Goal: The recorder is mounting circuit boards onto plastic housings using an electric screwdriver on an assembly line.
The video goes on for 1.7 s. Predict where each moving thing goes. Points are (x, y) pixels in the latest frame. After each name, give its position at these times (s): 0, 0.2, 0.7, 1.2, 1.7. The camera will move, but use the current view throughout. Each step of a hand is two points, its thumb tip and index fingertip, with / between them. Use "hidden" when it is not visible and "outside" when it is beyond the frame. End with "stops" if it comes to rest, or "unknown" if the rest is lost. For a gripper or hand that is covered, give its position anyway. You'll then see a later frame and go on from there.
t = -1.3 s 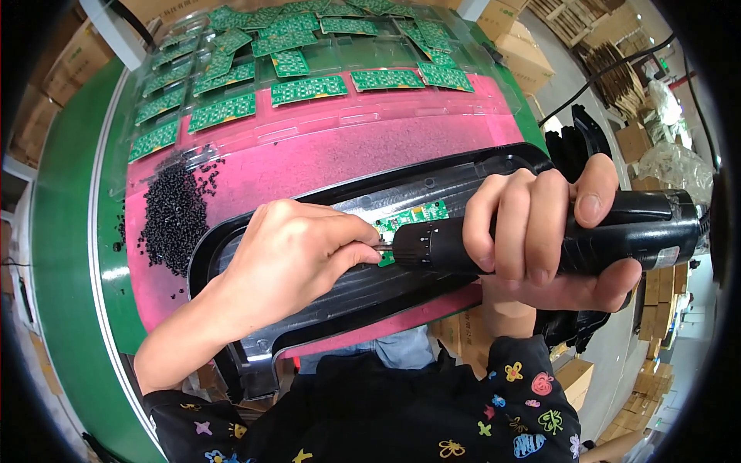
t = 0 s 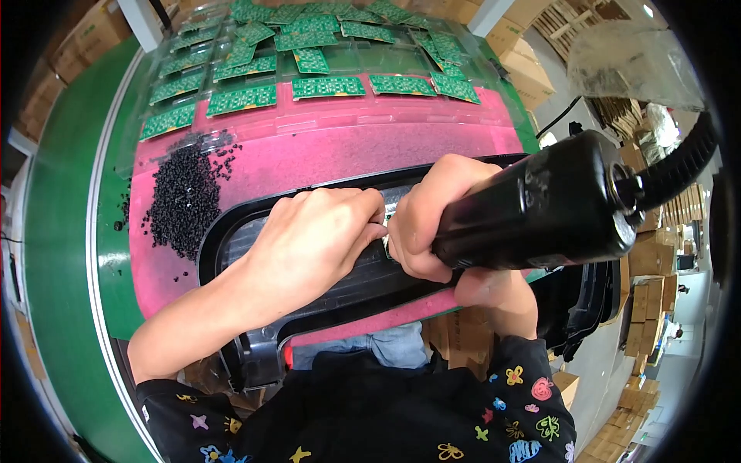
black electric screwdriver: (509, 216) (533, 212) (567, 241) (578, 194) (563, 199)
left hand: (379, 233)/(362, 222) (374, 250)/(365, 236) (392, 270)/(399, 246) (382, 256)/(401, 227) (399, 278)/(418, 255)
right hand: (479, 327)/(426, 231) (542, 282)/(480, 201) (640, 298)/(617, 226) (598, 223)/(550, 172) (582, 230)/(539, 181)

